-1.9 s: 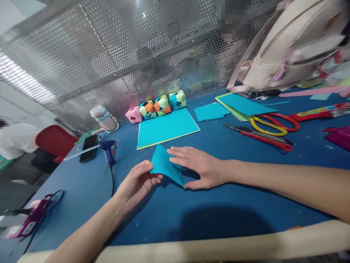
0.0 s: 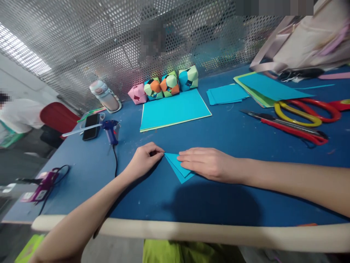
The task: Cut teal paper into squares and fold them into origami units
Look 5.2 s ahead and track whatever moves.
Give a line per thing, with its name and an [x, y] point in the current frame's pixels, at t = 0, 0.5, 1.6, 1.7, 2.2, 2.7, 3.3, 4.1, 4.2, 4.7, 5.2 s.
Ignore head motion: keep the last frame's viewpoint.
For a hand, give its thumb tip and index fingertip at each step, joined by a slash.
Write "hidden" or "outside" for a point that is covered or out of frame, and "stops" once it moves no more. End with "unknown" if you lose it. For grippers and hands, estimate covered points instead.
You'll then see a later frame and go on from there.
right hand: [191, 168]/[180, 170] [188, 174]/[180, 172] [189, 178]/[181, 175] [190, 178]/[182, 175] [190, 178]/[183, 175] [191, 179]/[183, 176] [191, 175]/[183, 177] [191, 177]/[182, 178] stops

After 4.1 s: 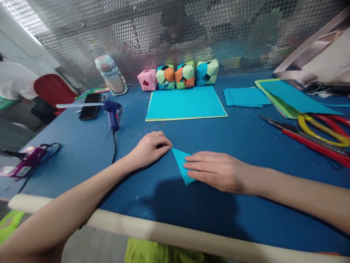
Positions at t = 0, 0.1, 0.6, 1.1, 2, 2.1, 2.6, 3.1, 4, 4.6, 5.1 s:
teal paper square: [186, 164] [186, 164] [186, 165] [187, 165] [186, 165] [186, 165] [188, 162] [188, 164] [190, 164] [191, 166] [194, 167]
left hand: [169, 146]/[172, 150] [170, 146]/[172, 150] [170, 146]/[172, 150] [171, 147]/[173, 150] [168, 145]/[172, 148] [177, 159]/[181, 161] [198, 211]/[196, 176] [182, 173]/[175, 157] [194, 197]/[192, 178] [194, 204]/[188, 179] [191, 201]/[188, 179]
right hand: [200, 178]/[188, 177] [199, 179]/[189, 178] [198, 179]/[190, 177] [198, 180]/[190, 177] [200, 195]/[191, 181] [198, 198]/[191, 180] [196, 218]/[196, 183] [195, 215]/[188, 177] [203, 219]/[201, 196] [200, 193]/[183, 159] [242, 206]/[222, 175]

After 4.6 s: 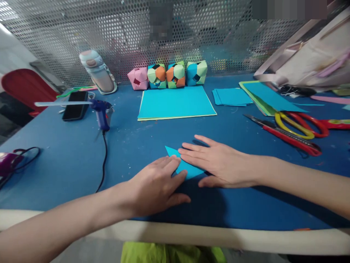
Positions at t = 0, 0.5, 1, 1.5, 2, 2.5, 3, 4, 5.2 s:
teal paper square: [184, 164] [188, 165] [183, 166] [185, 165] [187, 160] [191, 163] [191, 162] [184, 165] [179, 168]
left hand: [189, 200]/[182, 177] [186, 198]/[182, 177] [187, 190]/[183, 168] [180, 171]/[167, 156] [175, 162]/[179, 148] [174, 158]/[169, 159] [177, 152]/[171, 151] [161, 148]/[167, 150] [162, 147]/[166, 149]
right hand: [194, 189]/[177, 157] [232, 197]/[214, 170] [189, 206]/[178, 156] [192, 195]/[196, 163] [201, 156]/[194, 155] [194, 159]/[195, 138] [202, 160]/[190, 145] [198, 164]/[182, 161] [196, 178]/[182, 174]

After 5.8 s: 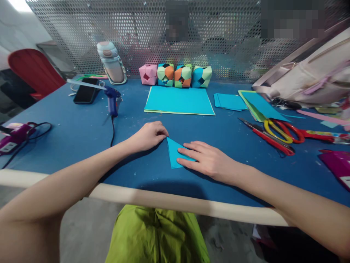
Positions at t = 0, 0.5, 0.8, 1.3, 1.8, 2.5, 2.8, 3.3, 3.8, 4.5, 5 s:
left hand: [165, 135]/[168, 137] [162, 136]/[166, 139] [164, 135]/[166, 137] [173, 166]/[175, 165] [172, 166]/[175, 167] [173, 167]/[175, 167] [172, 167]/[174, 169] [173, 167]/[174, 170] [173, 167]/[174, 170] [179, 171]/[169, 173] [178, 182]/[170, 175]
right hand: [191, 163]/[180, 161] [190, 162]/[180, 160] [191, 162]/[179, 160] [191, 162]/[179, 160] [191, 162]/[178, 160] [190, 163]/[179, 162] [189, 164]/[178, 163] [189, 165]/[178, 163] [189, 165]/[178, 163] [190, 165]/[178, 163] [205, 159]/[192, 151]

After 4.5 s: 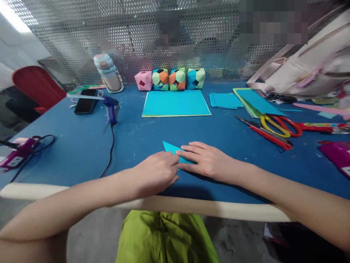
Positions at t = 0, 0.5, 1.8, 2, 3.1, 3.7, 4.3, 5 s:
teal paper square: [177, 156] [181, 157] [173, 155] [171, 155] [177, 158] [185, 149] [187, 145] [188, 144]
left hand: [179, 173]/[169, 176] [179, 184]/[170, 178] [188, 204]/[176, 183] [186, 202]/[173, 185] [170, 137]/[169, 141] [170, 134]/[171, 130] [169, 135]/[170, 130] [166, 136]/[171, 126]
right hand: [189, 167]/[178, 166] [203, 159]/[191, 153] [183, 188]/[174, 151] [167, 169]/[158, 142] [183, 172]/[175, 150] [198, 146]/[188, 143] [200, 142]/[193, 139] [198, 142]/[194, 141]

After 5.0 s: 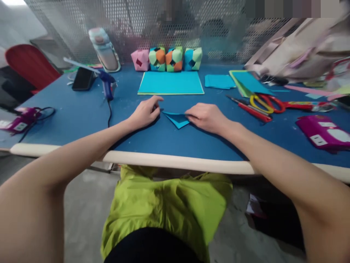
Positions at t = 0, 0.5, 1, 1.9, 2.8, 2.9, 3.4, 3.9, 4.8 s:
teal paper square: [178, 119] [178, 119] [182, 106] [183, 112] [180, 115] [180, 116] [179, 117] [178, 116] [180, 119]
left hand: [158, 110]/[163, 102] [159, 112]/[167, 105] [162, 107]/[165, 101] [176, 113]/[173, 96] [181, 112]/[180, 105] [181, 113]/[179, 107] [179, 115]/[178, 109] [179, 113]/[177, 107] [174, 110]/[176, 105]
right hand: [188, 116]/[184, 116] [186, 116]/[184, 114] [188, 108]/[204, 116] [190, 103]/[193, 112] [187, 103]/[187, 111] [185, 104]/[188, 113] [186, 105]/[187, 113] [187, 102]/[196, 113] [185, 101]/[192, 107]

